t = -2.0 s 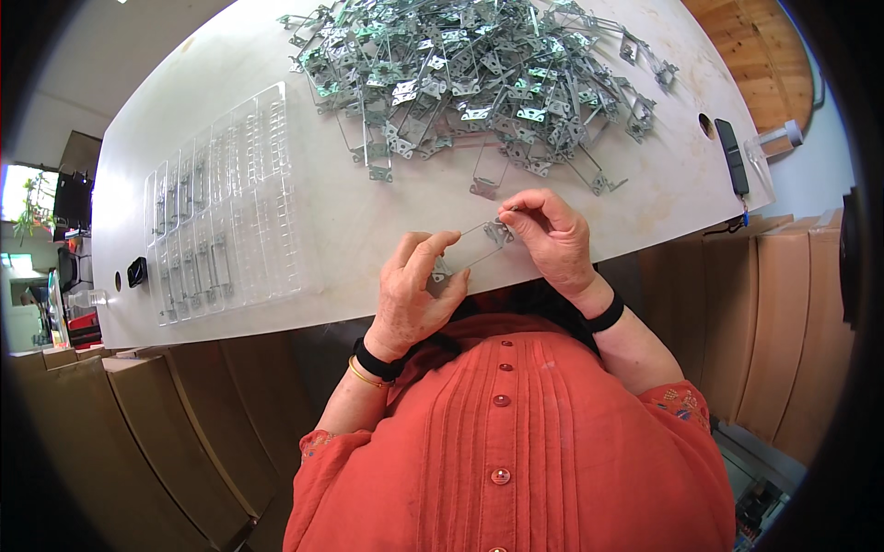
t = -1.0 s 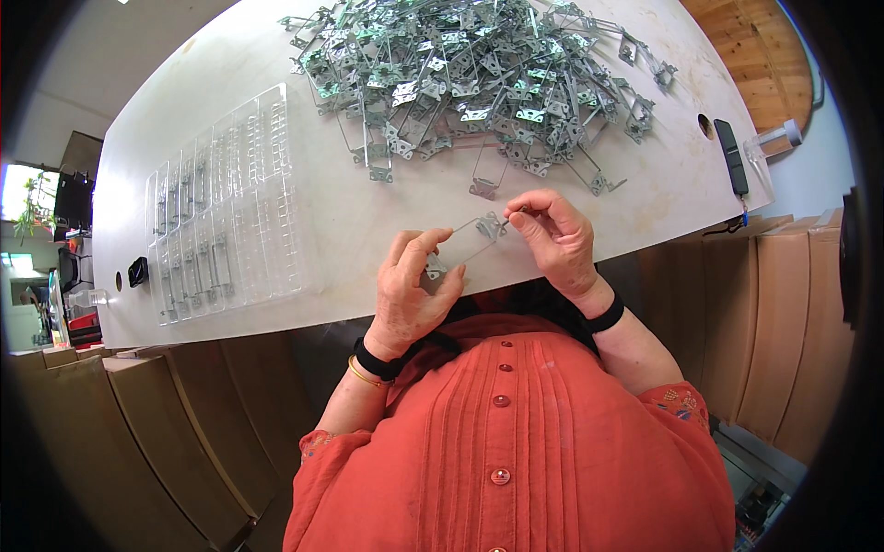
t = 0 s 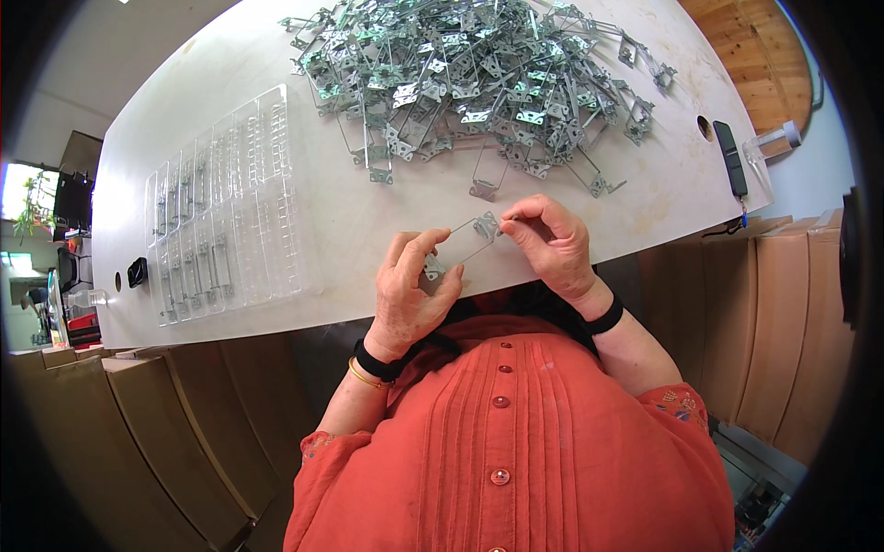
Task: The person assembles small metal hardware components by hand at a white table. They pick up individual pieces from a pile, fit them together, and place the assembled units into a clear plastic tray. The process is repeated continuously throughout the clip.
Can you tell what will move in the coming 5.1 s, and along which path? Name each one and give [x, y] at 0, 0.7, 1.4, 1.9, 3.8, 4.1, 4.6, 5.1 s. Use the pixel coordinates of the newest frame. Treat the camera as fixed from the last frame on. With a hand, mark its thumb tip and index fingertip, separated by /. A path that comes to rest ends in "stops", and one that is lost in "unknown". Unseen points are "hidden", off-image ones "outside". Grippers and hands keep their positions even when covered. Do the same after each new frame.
metal wire bracket with end plates: [461, 244] [461, 245] [462, 245] [461, 244] [438, 219] [433, 224] [430, 219] [436, 226]

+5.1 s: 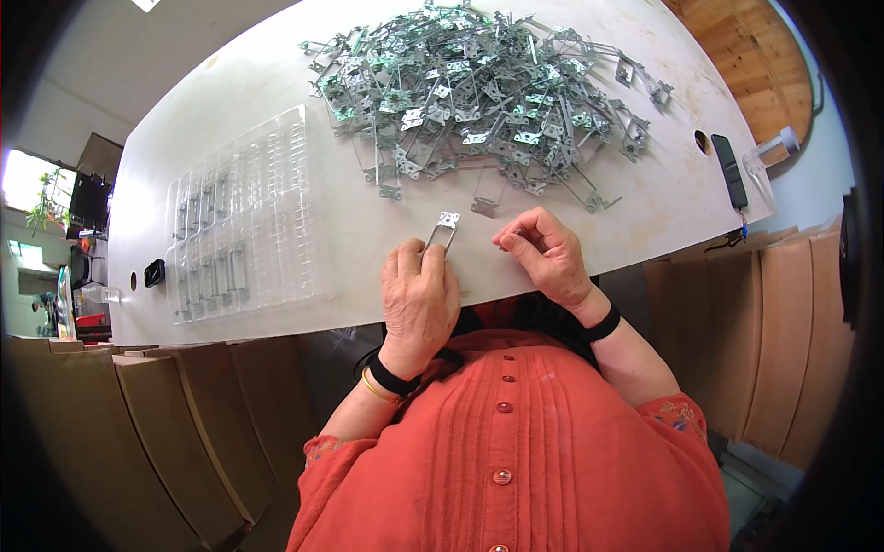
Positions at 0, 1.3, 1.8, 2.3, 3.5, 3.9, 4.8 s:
metal wire bracket with end plates: [441, 240] [479, 264] [478, 265] [478, 265] [470, 256] stops
left hand: [453, 268]/[440, 248] [469, 284]/[469, 252] unknown

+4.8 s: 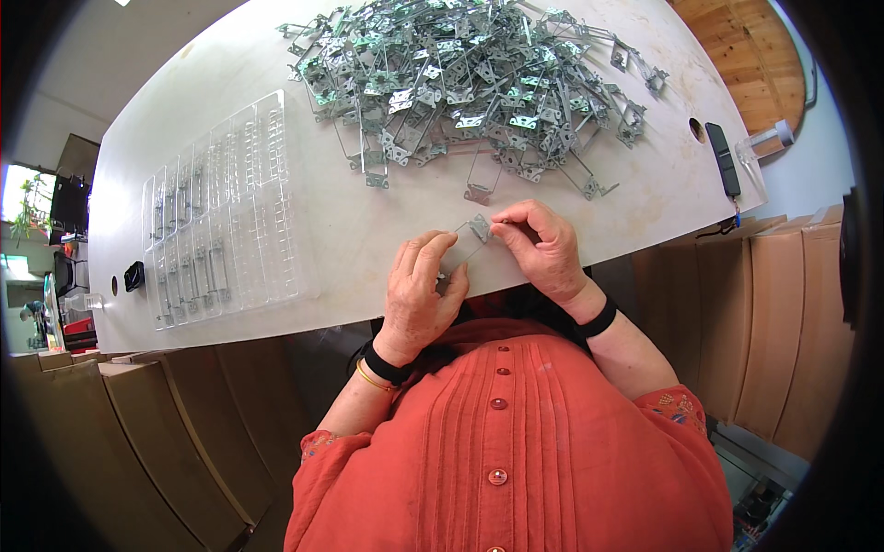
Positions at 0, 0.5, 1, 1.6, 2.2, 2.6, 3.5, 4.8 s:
metal wire bracket with end plates: [462, 246] [463, 246] [464, 244] [438, 239] [432, 233] [432, 231] [430, 242] [446, 277]

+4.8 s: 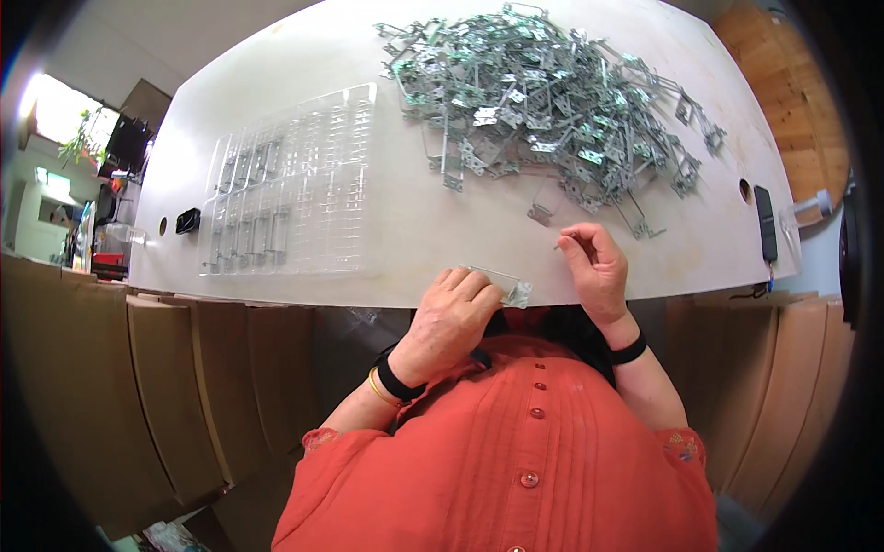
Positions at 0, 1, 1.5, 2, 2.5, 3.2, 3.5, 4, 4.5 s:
metal wire bracket with end plates: [497, 284] [504, 249] [512, 257] stops
thin metal pin tool: [557, 247] [555, 242] [532, 237] stops
left hand: [496, 305]/[494, 298] [494, 244]/[499, 231] [502, 250]/[509, 238] stops
right hand: [562, 242]/[565, 236] [560, 243]/[563, 231] [541, 241]/[546, 232] [536, 242]/[539, 231] [538, 243]/[539, 230] [535, 241]/[536, 228] [536, 241]/[541, 229] stops

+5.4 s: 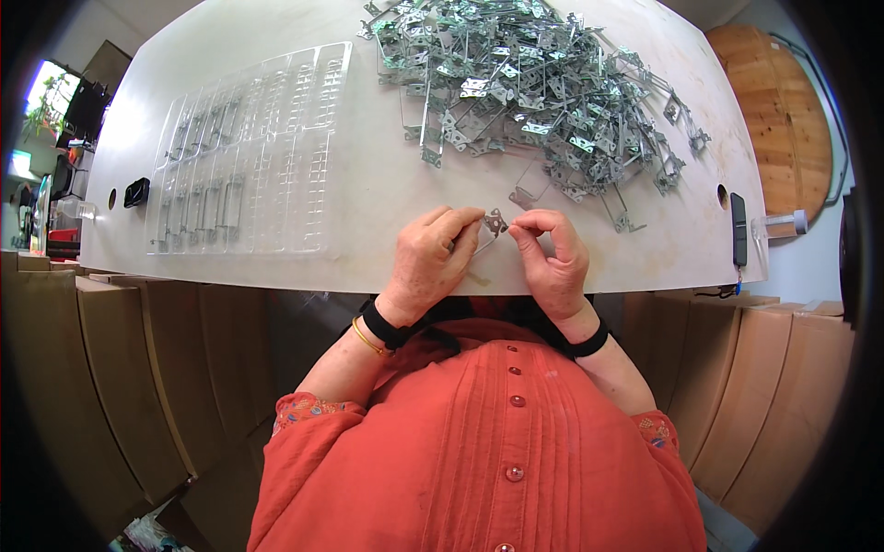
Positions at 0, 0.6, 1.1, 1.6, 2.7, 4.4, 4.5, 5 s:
metal wire bracket with end plates: [483, 235] [483, 235] [484, 235] [487, 230] [490, 245] [452, 217] [451, 217] [342, 136]
thin metal pin tool: [507, 229] [505, 228] [503, 228] [518, 230] [540, 227] [546, 228] stops
left hand: [475, 226]/[479, 215] [474, 227]/[479, 216] [474, 227]/[479, 216] [479, 226]/[479, 213] [464, 231]/[480, 226] [422, 236]/[434, 219] [422, 239]/[434, 227] [340, 157]/[343, 151]
right hand: [514, 230]/[522, 222] [514, 231]/[520, 223] [508, 232]/[519, 226] [523, 230]/[531, 222] [547, 223]/[553, 219] [552, 224]/[558, 220] [552, 223]/[558, 219] [558, 220]/[563, 216]

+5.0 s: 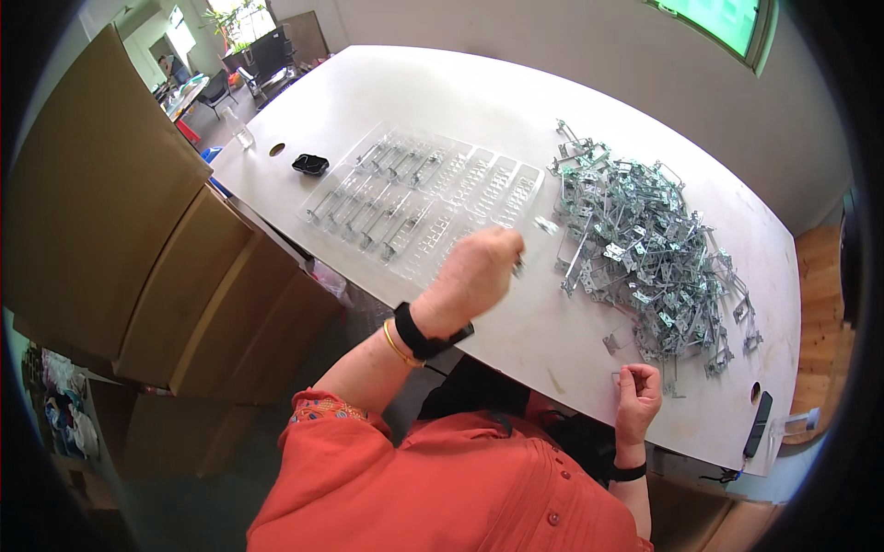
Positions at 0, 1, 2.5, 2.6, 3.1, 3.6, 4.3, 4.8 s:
metal wire bracket with end plates: [532, 244] [446, 166] [446, 178] stops
thin metal pin tool: [616, 374] [622, 381] [619, 383] [619, 383] [621, 384] [629, 387] stops
left hand: [511, 254]/[515, 252] [434, 184]/[439, 181] [432, 192]/[437, 189] [435, 195]/[436, 192] [541, 346]/[533, 340] [546, 367]/[534, 363] [548, 365]/[536, 362] [548, 363]/[540, 357]
right hand: [624, 371]/[628, 369] [632, 376]/[635, 376] [629, 379]/[633, 378] [627, 379]/[633, 378] [632, 380]/[637, 380] [641, 380]/[645, 380] stops

